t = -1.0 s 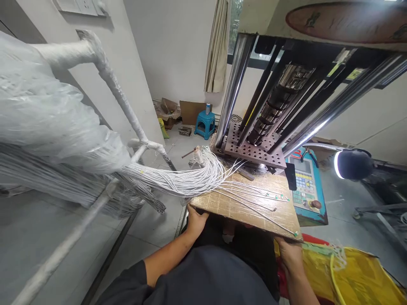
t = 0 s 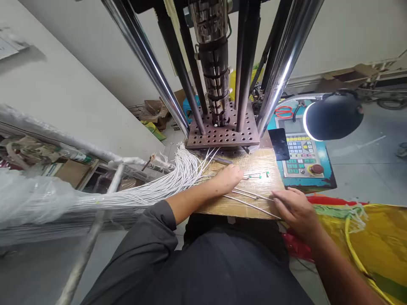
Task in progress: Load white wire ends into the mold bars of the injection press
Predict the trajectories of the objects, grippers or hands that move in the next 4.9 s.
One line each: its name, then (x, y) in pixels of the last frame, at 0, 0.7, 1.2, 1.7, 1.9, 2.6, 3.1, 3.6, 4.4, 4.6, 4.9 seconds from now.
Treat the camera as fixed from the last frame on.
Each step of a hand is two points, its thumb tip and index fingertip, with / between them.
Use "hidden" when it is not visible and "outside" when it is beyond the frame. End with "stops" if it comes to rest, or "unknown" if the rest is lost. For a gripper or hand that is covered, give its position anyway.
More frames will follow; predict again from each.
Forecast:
steel mold bar: (223, 160) (222, 160) (248, 167) (248, 167) (248, 167) (248, 167) (248, 167) (240, 163) (251, 168) stops
bunch of white wires with green tips: (248, 176) (251, 178) (250, 188) (247, 186) (251, 187) (256, 180) (258, 179) (246, 172) (251, 181) stops
left hand: (233, 177)/(237, 179) (250, 180)/(252, 182) (246, 186)/(248, 189) (247, 173)/(245, 173) (252, 184)/(249, 181) (269, 187)/(253, 190) (271, 187)/(257, 190) (249, 171)/(241, 178) (253, 183)/(248, 190) stops
right hand: (278, 198)/(273, 191) (231, 164)/(228, 166) (277, 187)/(269, 179) (263, 191)/(262, 193) (263, 189)/(262, 192) (286, 175)/(277, 163) (274, 179)/(264, 170) (258, 171)/(255, 170) (266, 179)/(256, 174) (266, 179)/(256, 173) (260, 182)/(257, 170)

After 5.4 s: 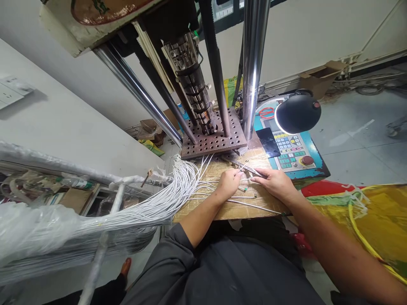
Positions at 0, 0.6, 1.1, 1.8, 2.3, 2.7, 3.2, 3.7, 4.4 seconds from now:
bunch of white wires with green tips: (242, 180) (243, 181) (242, 181) (237, 182) (236, 184) (236, 184) (237, 183) (230, 183) (230, 183)
bunch of white wires with molded ends: (205, 165) (205, 165) (205, 165) (205, 165) (205, 165) (205, 165) (205, 165) (205, 165) (208, 157)
left hand: (241, 173)/(242, 178) (244, 178)/(243, 184) (244, 177)/(243, 182) (256, 160)/(253, 166) (238, 174)/(237, 181) (238, 174)/(237, 181) (237, 172)/(236, 179) (225, 165)/(225, 168) (212, 156)/(213, 154)
right hand: (252, 177)/(251, 170) (254, 179)/(253, 171) (254, 179)/(253, 172) (253, 179)/(252, 171) (253, 179)/(253, 171) (253, 179)/(253, 170) (253, 179)/(253, 170) (251, 180)/(255, 174) (250, 164)/(252, 157)

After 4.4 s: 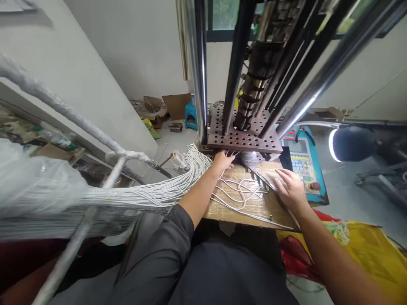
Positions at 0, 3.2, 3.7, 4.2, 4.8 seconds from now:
steel mold bar: (264, 180) (289, 189) stops
steel mold bar: hidden (251, 151) (254, 163) (237, 163) (226, 165)
bunch of white wires with molded ends: (227, 157) (202, 162) hidden hidden hidden
left hand: (233, 157)/(232, 155) (203, 150)/(203, 151) (244, 161)/(245, 168) (220, 167)/(220, 174) (214, 177)/(215, 181)
right hand: (273, 176)/(272, 169) (263, 155)/(263, 158) (271, 169)/(266, 167) (255, 167)/(254, 168) (240, 171)/(244, 174)

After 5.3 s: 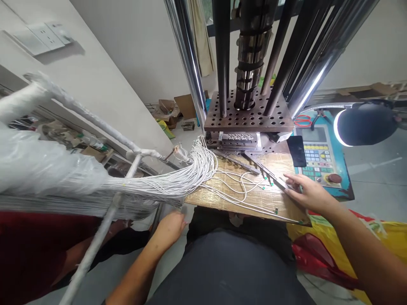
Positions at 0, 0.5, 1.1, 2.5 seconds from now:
steel mold bar: (266, 171) (269, 170) (280, 167) (283, 164)
left hand: (188, 218)/(188, 224) (246, 170)/(249, 172) (243, 164)/(243, 167) (263, 167)/(263, 158)
right hand: (283, 185)/(279, 173) (276, 181)/(274, 181) (285, 180)/(279, 181) (277, 176)/(273, 166)

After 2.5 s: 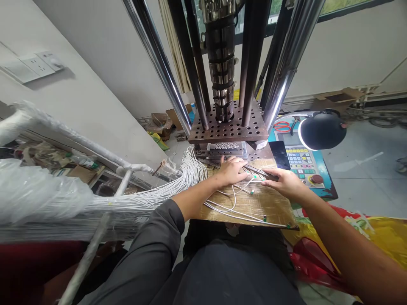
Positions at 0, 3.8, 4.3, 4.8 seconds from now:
bunch of white wires with green tips: (238, 186) (224, 174) (224, 173) (223, 168)
left hand: (248, 174)/(248, 164) (227, 148)/(229, 148) (225, 152)/(227, 150) (218, 153)/(221, 153)

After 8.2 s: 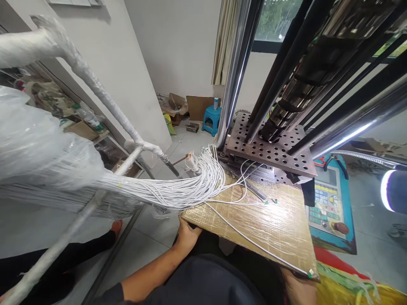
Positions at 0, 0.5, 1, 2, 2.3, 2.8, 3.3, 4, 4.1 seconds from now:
steel mold bar: (252, 188) (252, 188) (252, 188) (256, 190) (263, 192) (258, 189) stops
long white wire with green tip: (251, 241) (251, 241) (251, 241) (251, 241) (251, 241) (251, 241) (259, 246) (248, 234) (247, 233)
white wire with green tip: (240, 203) (240, 203) (240, 203) (257, 204) (263, 204) (263, 205) (260, 214) (267, 208) (267, 206)
left hand: (203, 222)/(187, 209) (203, 222)/(188, 210) (204, 221)/(188, 208) (257, 203)/(255, 201) (259, 203)/(258, 203) (267, 209)/(266, 210) (263, 219)/(267, 221) (280, 219)/(277, 223) (284, 217)/(278, 222)
right hand: (280, 257)/(290, 246) (279, 257)/(289, 246) (278, 256)/(290, 243) (276, 202)/(273, 206) (293, 213)/(289, 212) (308, 228)/(304, 215) (302, 271)/(300, 264) (286, 216)/(281, 212) (282, 212)/(277, 206)

